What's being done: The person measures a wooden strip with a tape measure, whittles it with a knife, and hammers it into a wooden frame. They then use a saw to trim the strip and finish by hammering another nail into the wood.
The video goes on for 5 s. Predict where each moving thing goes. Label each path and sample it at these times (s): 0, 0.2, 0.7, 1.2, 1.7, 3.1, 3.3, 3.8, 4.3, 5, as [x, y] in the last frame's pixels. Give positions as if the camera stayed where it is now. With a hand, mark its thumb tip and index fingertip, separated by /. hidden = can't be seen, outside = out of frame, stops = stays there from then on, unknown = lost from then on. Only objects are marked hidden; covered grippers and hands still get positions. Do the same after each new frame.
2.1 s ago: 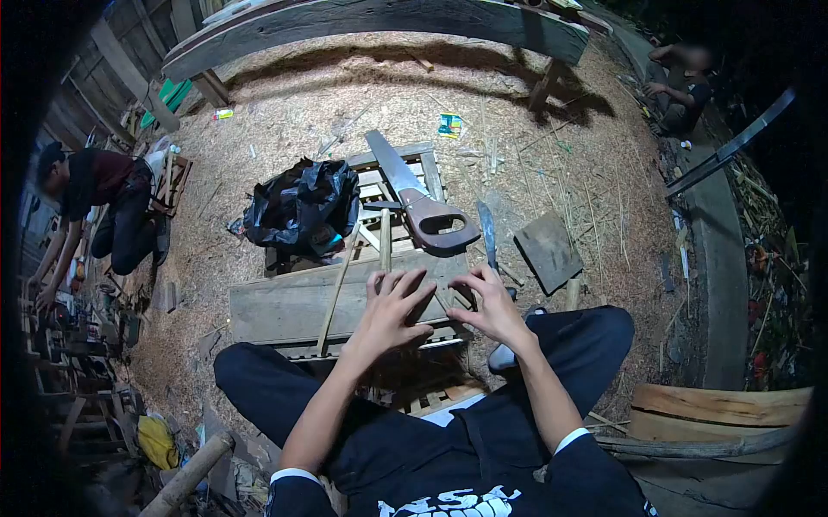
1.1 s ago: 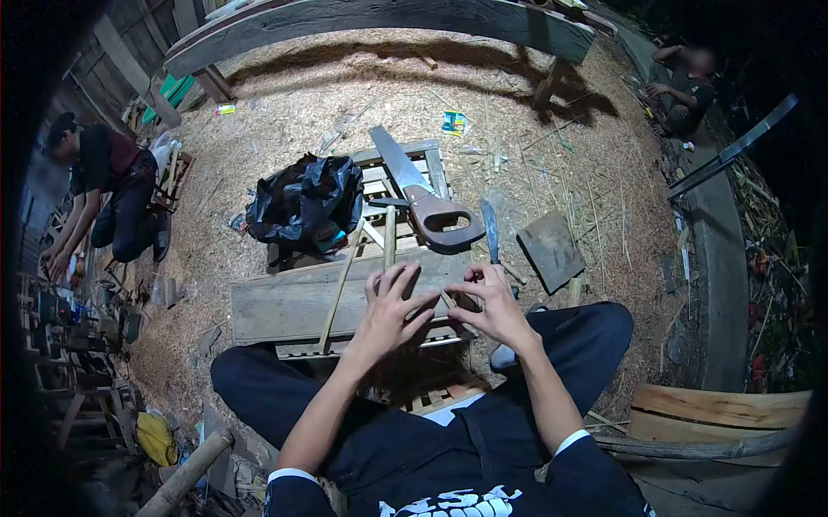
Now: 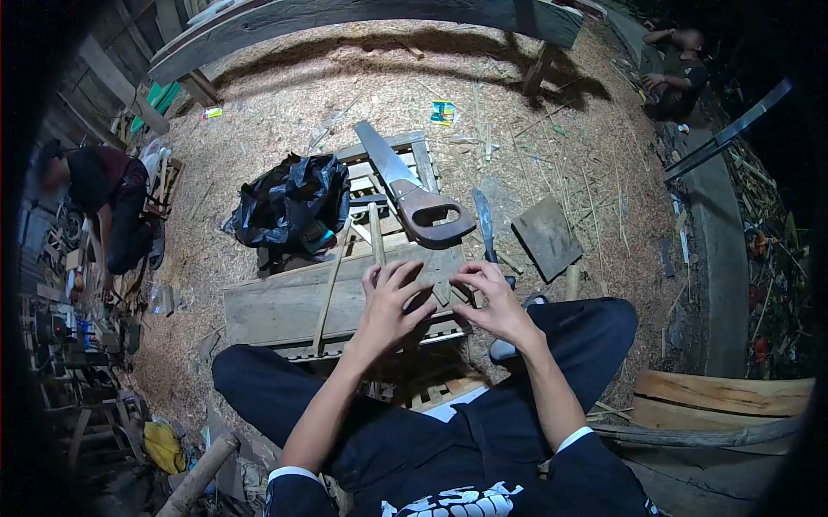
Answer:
hammer with long wooden handle: [378, 247] [378, 247] [378, 247] [378, 247] [378, 247] [349, 267] [350, 265] [341, 262] stops
long thin bamboo strip: [331, 284] [331, 284] [331, 284] [331, 284] [331, 284] [323, 280] [315, 280] [326, 275] [329, 261] [325, 269]
shorter thin wooden strip: hidden hidden hidden [384, 196] [384, 196] [384, 196] [384, 196] [384, 196] [384, 196] [337, 192]
left hand: [431, 304]/[429, 281] [433, 308]/[429, 282] [397, 287]/[400, 262] [371, 293]/[385, 273] [397, 298]/[394, 277] [317, 285]/[313, 269] [309, 280]/[304, 264] [319, 280]/[321, 266] [328, 249]/[327, 242] [337, 264]/[327, 248]
right hand: [455, 306]/[455, 276] [455, 305]/[455, 275] [447, 292]/[445, 265] [444, 254]/[445, 227] [423, 251]/[427, 220] [351, 350]/[336, 310] [357, 336]/[336, 307] [381, 256]/[379, 235] [378, 208]/[386, 203] [322, 196]/[327, 188]

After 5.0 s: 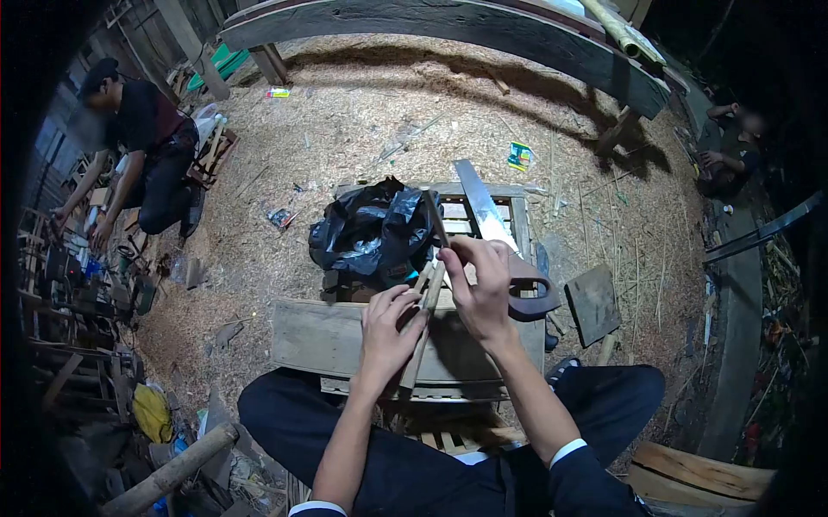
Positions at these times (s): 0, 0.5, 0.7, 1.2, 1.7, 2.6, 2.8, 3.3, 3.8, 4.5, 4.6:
shorter thin wooden strip: [442, 238] [471, 337] [480, 352] [467, 358] [468, 373] [457, 397] [457, 401] [459, 400] [463, 396] [472, 398] [471, 401]
left hand: [424, 312]/[417, 292] [467, 348]/[462, 331] [484, 368]/[485, 353] [484, 364]/[477, 354] [497, 361]/[496, 349] [493, 375]/[497, 359] [491, 376]/[497, 362] [490, 379]/[497, 363] [494, 371]/[498, 353] [499, 373]/[502, 337] [497, 374]/[501, 338]
right hand: [444, 250]/[449, 242] [471, 369]/[480, 352] [487, 384]/[495, 370] [521, 374]/[526, 364] [539, 353]/[540, 341] [545, 347]/[544, 330] [556, 338]/[553, 326] [546, 341]/[543, 328] [541, 341]/[539, 329] stops

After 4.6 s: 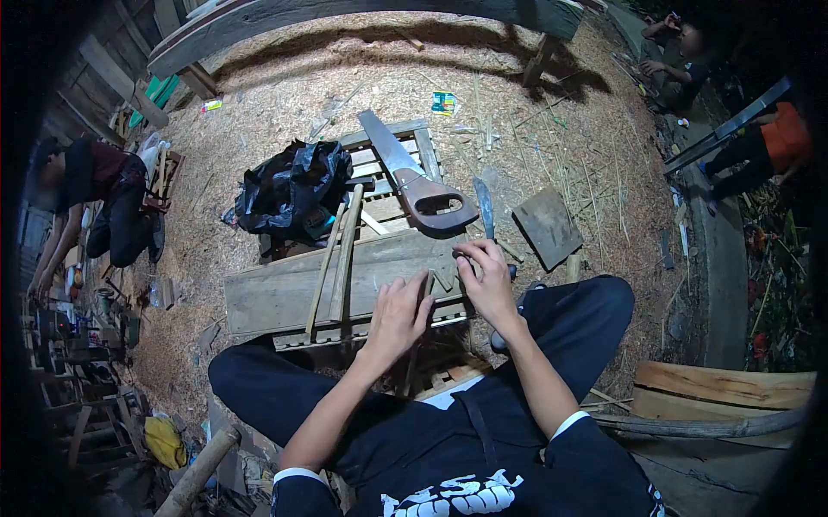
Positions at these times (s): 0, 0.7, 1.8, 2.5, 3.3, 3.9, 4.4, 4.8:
left hand: [428, 296]/[421, 258] [429, 295]/[429, 265] [433, 296]/[428, 268] [434, 299]/[428, 269] [434, 300]/[431, 271] [433, 296]/[428, 274] [433, 294]/[427, 273] [418, 280]/[416, 261]
right hand: [460, 257]/[459, 247] [461, 260]/[460, 247] [470, 260]/[468, 245] [463, 266]/[462, 253] [462, 266]/[460, 253] [461, 268]/[460, 253] [458, 271]/[457, 254] [442, 299]/[447, 257]

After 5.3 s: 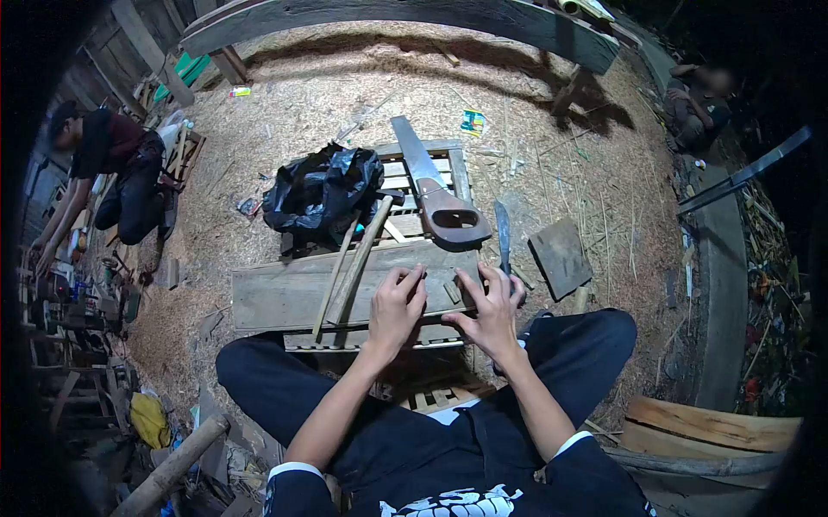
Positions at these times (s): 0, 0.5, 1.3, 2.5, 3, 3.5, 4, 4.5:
hand saw with brown handle: [431, 189] [431, 189] [477, 210] [492, 255] [502, 260] [500, 271] [491, 272] [491, 273]
shorter thin wooden strip: [402, 323] [395, 310] [407, 302] [421, 264] [427, 297] stops
left hand: [422, 284]/[421, 263] [413, 272]/[411, 253] [435, 272]/[436, 255] [446, 239]/[442, 226] [461, 271]/[457, 256] [475, 273]/[475, 259] stops
right hand: [444, 316]/[460, 267] [442, 294]/[459, 238] [490, 254]/[501, 249] [499, 305]/[507, 310] [505, 310]/[513, 314] [506, 322]/[514, 326] [505, 320]/[508, 328] [505, 322]/[506, 330]

